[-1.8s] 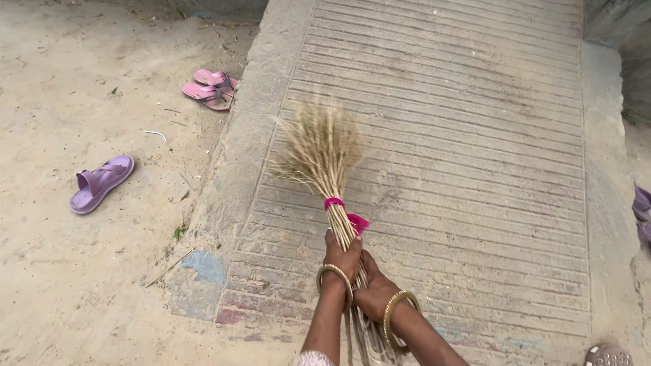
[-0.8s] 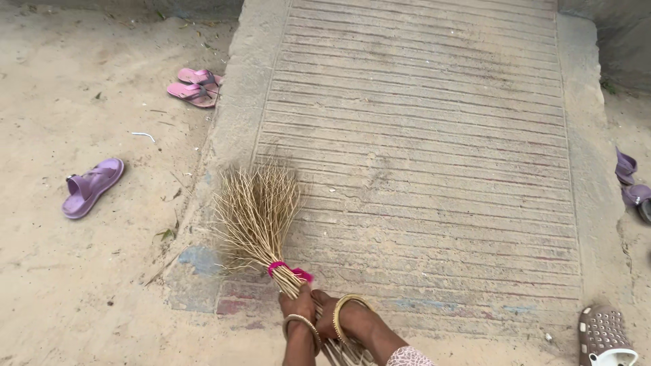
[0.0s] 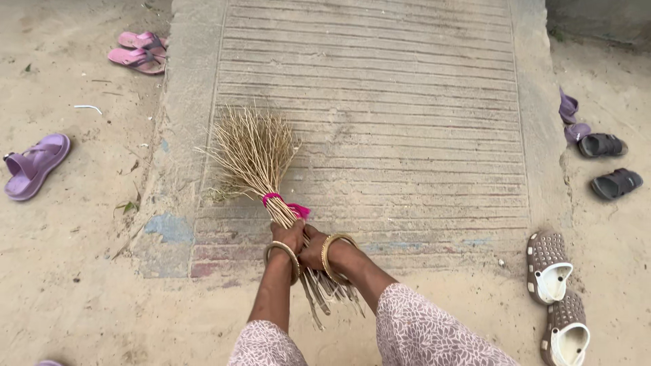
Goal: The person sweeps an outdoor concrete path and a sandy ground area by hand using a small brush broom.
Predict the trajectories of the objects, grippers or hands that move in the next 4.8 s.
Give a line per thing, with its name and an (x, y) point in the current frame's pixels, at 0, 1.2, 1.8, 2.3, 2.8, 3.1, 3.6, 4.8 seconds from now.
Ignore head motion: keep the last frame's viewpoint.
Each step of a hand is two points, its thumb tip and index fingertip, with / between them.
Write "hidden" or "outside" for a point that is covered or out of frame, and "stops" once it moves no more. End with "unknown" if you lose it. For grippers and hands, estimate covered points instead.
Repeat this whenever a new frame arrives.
straw hand broom with pink tie: (272, 199) (283, 205) (232, 223) (226, 251) (324, 208) (261, 241) (337, 239) (342, 255)
left hand: (301, 219)/(274, 223) (312, 241)/(279, 228) (273, 259)/(242, 254) (259, 265)/(244, 270) (339, 240)/(320, 226) (294, 267)/(264, 266) (363, 270)/(330, 260) (359, 290)/(340, 279)
right hand: (294, 266)/(306, 225) (292, 296)/(319, 242) (273, 319)/(277, 260) (263, 322)/(265, 270) (323, 276)/(345, 246) (292, 316)/(305, 273) (342, 311)/(362, 275) (340, 331)/(359, 301)

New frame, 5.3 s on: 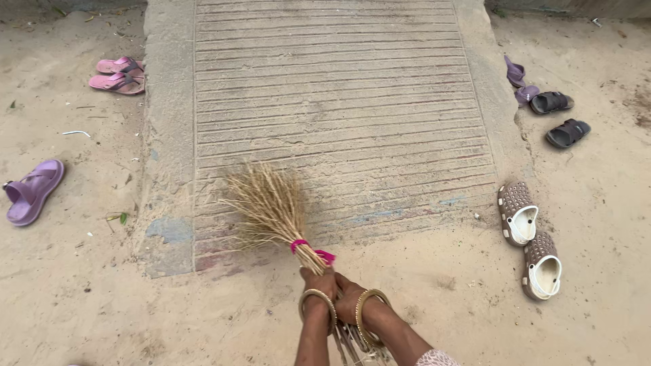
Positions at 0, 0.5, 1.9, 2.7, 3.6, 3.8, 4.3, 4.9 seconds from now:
straw hand broom with pink tie: (299, 245) (324, 251) (398, 251) (421, 249) (433, 262) (483, 236) (423, 239) (421, 212)
left hand: (329, 267)/(299, 267) (357, 287)/(328, 276) (415, 292)/(384, 271) (440, 296)/(408, 272) (460, 295)/(428, 285) (505, 273)/(472, 262) (451, 261)/(418, 256) (453, 241)/(417, 232)
right hand: (316, 309)/(329, 276) (341, 339)/(364, 288) (410, 353)/(425, 297) (435, 347)/(447, 305) (462, 346)/(466, 301) (502, 318)/(506, 283) (455, 307)/(451, 267) (471, 283)/(462, 244)

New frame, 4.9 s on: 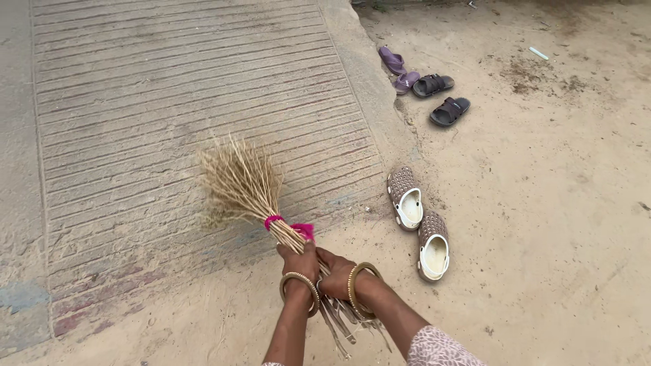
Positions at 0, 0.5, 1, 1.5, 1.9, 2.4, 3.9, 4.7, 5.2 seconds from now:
straw hand broom with pink tie: (273, 222) (374, 200) (320, 184) (294, 182) (257, 178) (239, 215) (372, 137) (357, 128) (379, 132)
left hand: (311, 246)/(281, 243) (389, 234)/(365, 223) (345, 210)/(318, 209) (318, 204)/(306, 208) (291, 199)/(260, 207) (279, 222)/(254, 236) (389, 172)/(360, 162) (383, 153)/(352, 151) (400, 158)/(372, 153)
right hand: (320, 288)/(323, 246) (375, 265)/(393, 238) (342, 236)/(351, 217) (310, 233)/(322, 209) (298, 240)/(300, 202) (291, 257)/(281, 224) (374, 199)/(389, 175) (392, 188)/(387, 162) (394, 196)/(398, 179)

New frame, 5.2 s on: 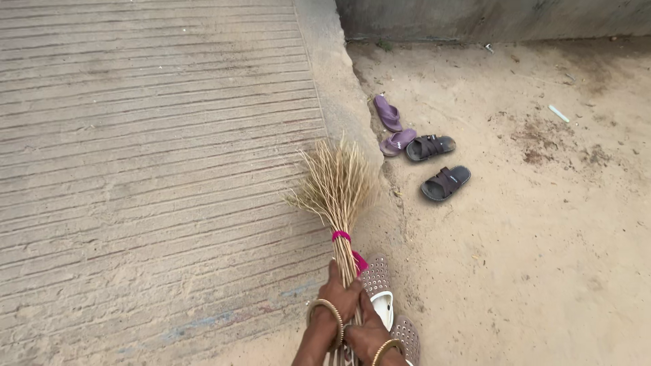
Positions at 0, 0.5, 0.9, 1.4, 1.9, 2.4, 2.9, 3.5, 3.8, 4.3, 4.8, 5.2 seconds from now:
straw hand broom with pink tie: (341, 237) (350, 222) (302, 197) (335, 221) (342, 207) (271, 227) (271, 223) (205, 227) (199, 305) (209, 274) (155, 320) (152, 348)
left hand: (358, 285)/(329, 264) (361, 260)/(338, 236) (324, 234)/(293, 220) (341, 266)/(318, 240) (352, 248)/(331, 227) (298, 254)/(278, 249) (303, 253)/(274, 246) (252, 255)/(222, 258) (242, 306)/(234, 311) (249, 287)/(216, 299) (226, 309)/(199, 337) (202, 331)/(186, 353)
right hand: (346, 330)/(361, 293) (340, 278)/(360, 268) (324, 283)/(333, 243) (311, 304)/(343, 272) (330, 277)/(355, 258) (295, 301)/(311, 256) (293, 294)/(308, 254) (267, 299)/(261, 246) (252, 353)/(247, 306) (274, 334)/(263, 286) (255, 347)/(237, 301) outside/(211, 329)

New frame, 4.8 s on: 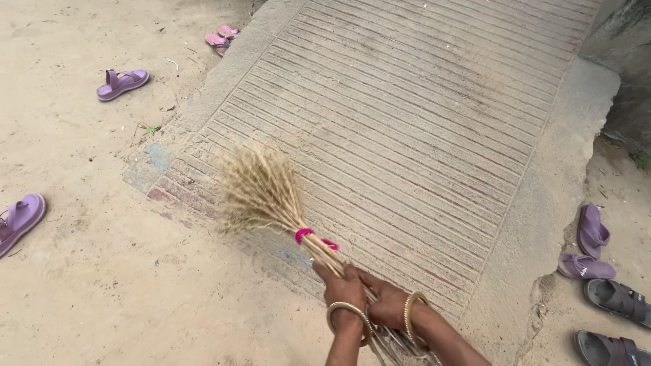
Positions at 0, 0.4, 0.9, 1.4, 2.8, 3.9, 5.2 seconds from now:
straw hand broom with pink tie: (303, 235) (281, 250) (260, 199) (209, 238) (203, 205) (286, 243) (305, 204)
left hand: (347, 270)/(313, 270) (311, 268)/(289, 272) (293, 228)/(267, 227) (250, 250)/(233, 263) (244, 225)/(222, 234) (315, 269)/(295, 268) (320, 247)/(298, 234)
right hand: (354, 316)/(356, 271) (312, 313)/(320, 272) (299, 269)/(299, 223) (260, 284)/(250, 251) (273, 270)/(266, 228) (322, 319)/(325, 280) (310, 300)/(326, 257)

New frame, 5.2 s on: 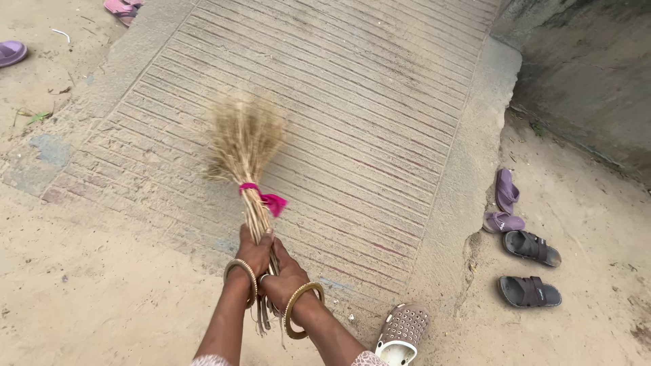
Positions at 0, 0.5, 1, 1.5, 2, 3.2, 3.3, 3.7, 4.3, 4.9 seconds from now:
straw hand broom with pink tie: (249, 188) (202, 192) (246, 194) (269, 198) (255, 231) (307, 349) (288, 363) (339, 325) (324, 317) (278, 335)
left hand: (270, 232)/(244, 221) (239, 225)/(210, 228) (265, 232)/(250, 232) (297, 246)/(271, 240) (303, 268)/(271, 269) outside outside (367, 363)/(331, 350) (358, 360)/(319, 345) (315, 349)/(283, 356)
right hand: (263, 289)/(276, 241) (254, 270)/(247, 228) (265, 260)/(278, 230) (300, 285)/(305, 242) (332, 322)/(314, 275) outside outside outside outside/(359, 365) outside

